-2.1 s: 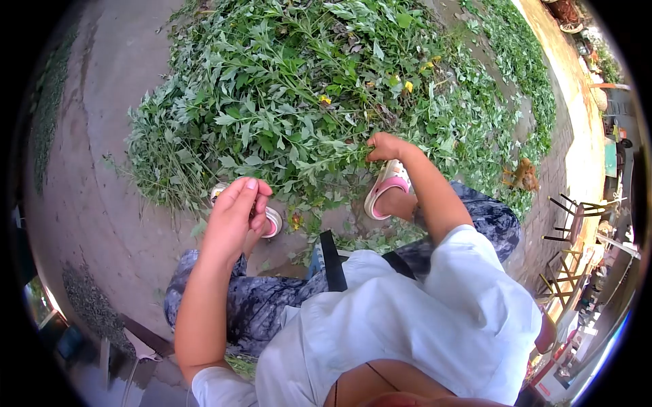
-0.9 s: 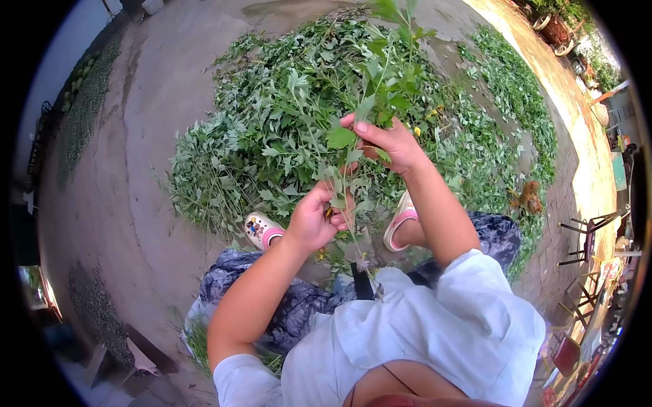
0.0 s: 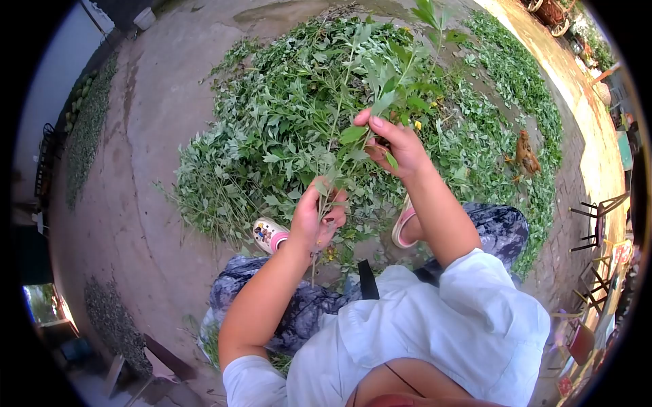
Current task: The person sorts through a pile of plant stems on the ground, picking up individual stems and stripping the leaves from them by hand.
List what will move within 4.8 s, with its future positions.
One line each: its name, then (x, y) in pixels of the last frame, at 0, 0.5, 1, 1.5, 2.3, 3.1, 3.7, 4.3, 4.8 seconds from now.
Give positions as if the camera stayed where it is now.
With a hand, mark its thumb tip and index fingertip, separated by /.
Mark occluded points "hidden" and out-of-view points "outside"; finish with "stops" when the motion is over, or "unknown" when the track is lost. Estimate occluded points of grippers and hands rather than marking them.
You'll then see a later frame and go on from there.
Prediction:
bunch of leafy green stems: (375, 114) (390, 109) (357, 131) (332, 163) hidden hidden hidden hidden hidden
bunch of broad-leaved stems: hidden hidden hidden hidden hidden (310, 215) (311, 128) (399, 85) (389, 80)
left hand: (323, 182)/(335, 182) (330, 190)/(344, 204) (340, 200)/(332, 211) (270, 183)/(278, 195) (283, 181)/(285, 194) (273, 184)/(276, 195) (258, 179)/(268, 186) (350, 171)/(359, 166) (385, 169)/(378, 159)
right hand: (373, 120)/(354, 122) (383, 107)/(376, 109) (352, 123)/(344, 133) (369, 181)/(368, 176) (339, 193)/(330, 182) (326, 229)/(330, 224) (329, 161)/(328, 168) (399, 70)/(377, 88) (385, 76)/(375, 92)

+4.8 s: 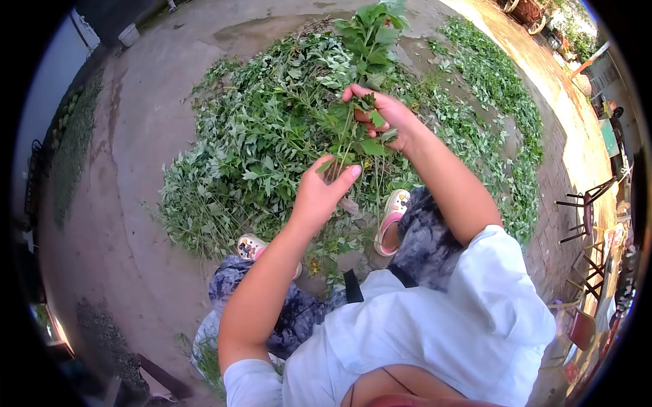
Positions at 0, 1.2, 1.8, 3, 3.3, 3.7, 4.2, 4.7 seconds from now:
bunch of broad-leaved stems: (359, 90) (414, 87) (323, 109) hidden hidden hidden hidden hidden
bunch of slender grey-green stems: hidden hidden hidden (293, 150) (270, 152) (273, 142) (278, 130) (312, 134)
left hand: (359, 172)/(352, 165) (306, 220)/(299, 230) (195, 262)/(203, 261) (166, 288)/(163, 283) (258, 209)/(247, 194) (270, 185)/(273, 182) (273, 191)/(280, 191) (260, 180)/(289, 189)
right hand: (355, 86)/(346, 102) (414, 83)/(408, 88) (354, 74)/(341, 79) (305, 156)/(310, 150) (280, 167)/(282, 169) (294, 164)/(283, 161) (336, 135)/(331, 134) (295, 148)/(294, 160)

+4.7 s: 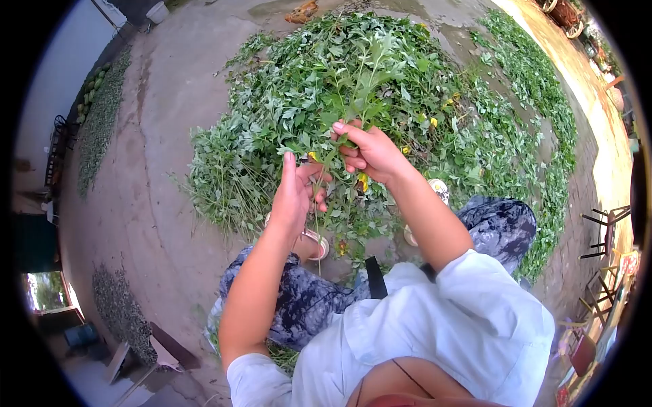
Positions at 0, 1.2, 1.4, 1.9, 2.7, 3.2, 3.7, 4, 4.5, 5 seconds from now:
bunch of slender grey-green stems: (357, 112) (417, 115) (401, 119) (326, 136) (321, 147) (329, 142) (252, 139) hidden hidden hidden
bunch of feathery green stems: hidden hidden hidden hidden hidden hidden hidden (390, 109) (346, 113) (328, 115)
left hand: (298, 156)/(328, 167) (306, 202)/(305, 216) (264, 181)/(269, 196) (312, 192)/(313, 208) (305, 199)/(309, 185) (307, 210)/(299, 211) (188, 304)/(188, 309) (242, 357)/(239, 361) (268, 199)/(263, 187) (322, 169)/(333, 169)
right hand: (338, 124)/(336, 137) (430, 98)/(418, 101) (402, 100)/(390, 108) (324, 127)/(317, 143) (319, 132)/(313, 149) (329, 137)/(323, 150) (269, 136)/(276, 129) (397, 126)/(400, 116) (354, 137)/(348, 128) (355, 140)/(340, 142)

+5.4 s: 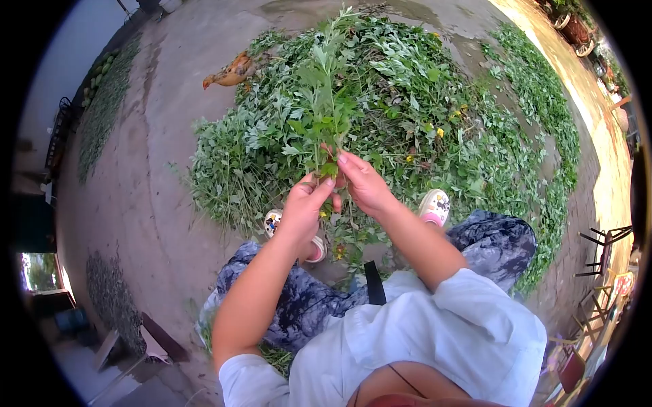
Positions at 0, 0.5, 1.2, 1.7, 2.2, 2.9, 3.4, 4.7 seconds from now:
bunch of feathery green stems: (326, 117) (311, 113) (344, 117) (339, 124) (351, 127) (343, 102) hidden hidden
left hand: (329, 178)/(336, 175) (311, 184)/(317, 174) (325, 195)/(331, 196) (314, 176)/(313, 172) (328, 189)/(325, 208) (327, 249)/(324, 252) (307, 229)/(314, 227) (302, 197)/(308, 201)
right hand: (341, 156)/(323, 152) (393, 129)/(385, 127) (339, 131)/(320, 133) (333, 137)/(319, 143) (346, 133)/(333, 137) (332, 114)/(328, 117) (376, 163)/(378, 154) (363, 177)/(367, 172)

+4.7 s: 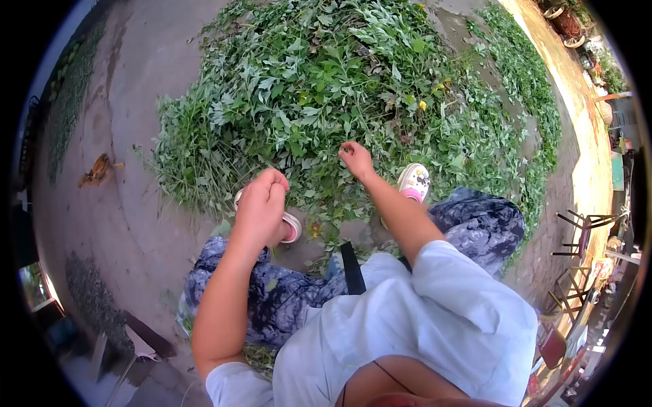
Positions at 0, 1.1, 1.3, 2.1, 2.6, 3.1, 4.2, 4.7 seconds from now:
thin stems with pale leaves: hidden hidden hidden (258, 146) (263, 150) (253, 156) (335, 104) (422, 94)
left hand: (275, 185)/(282, 188) (288, 182)/(283, 183) (295, 183)/(288, 186) (253, 152)/(259, 178) (263, 161)/(269, 185) (264, 162)/(273, 182) (303, 169)/(301, 187) (278, 186)/(272, 204)
right hand: (340, 152)/(344, 146) (358, 162)/(357, 147) (359, 148)/(362, 136) (350, 157)/(360, 152) (318, 178)/(323, 175) (309, 199)/(316, 197) (320, 105)/(316, 117) (434, 65)/(426, 66)

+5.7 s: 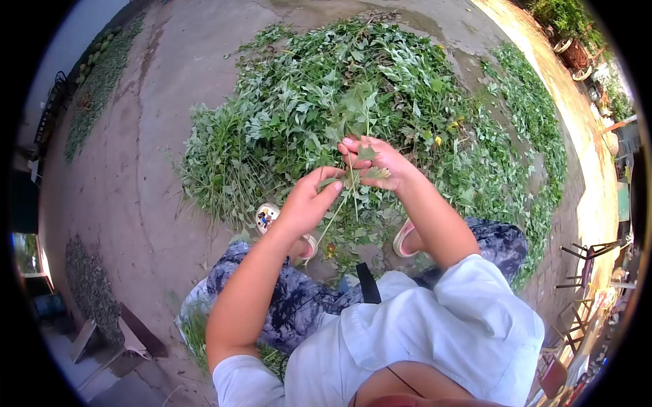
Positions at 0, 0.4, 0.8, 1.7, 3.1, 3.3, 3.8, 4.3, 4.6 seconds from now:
leafy green stem: hidden hidden hidden (379, 107) (398, 124) (400, 117) (298, 161) (293, 179) (209, 124)
left hand: (339, 185)/(344, 174) (306, 172)/(306, 170) (326, 185)/(333, 174) (228, 172)/(236, 173) (328, 197)/(318, 215) (299, 173)/(303, 184) (319, 177)/(311, 165) (298, 222)/(311, 212) (225, 190)/(227, 179)
right hand: (348, 137)/(347, 148) (357, 132)/(353, 139) (331, 146)/(332, 157) (374, 124)/(381, 122) (401, 119)/(398, 120) (393, 134)/(389, 139) (333, 207)/(332, 200) (297, 191)/(292, 202) (228, 144)/(231, 147)

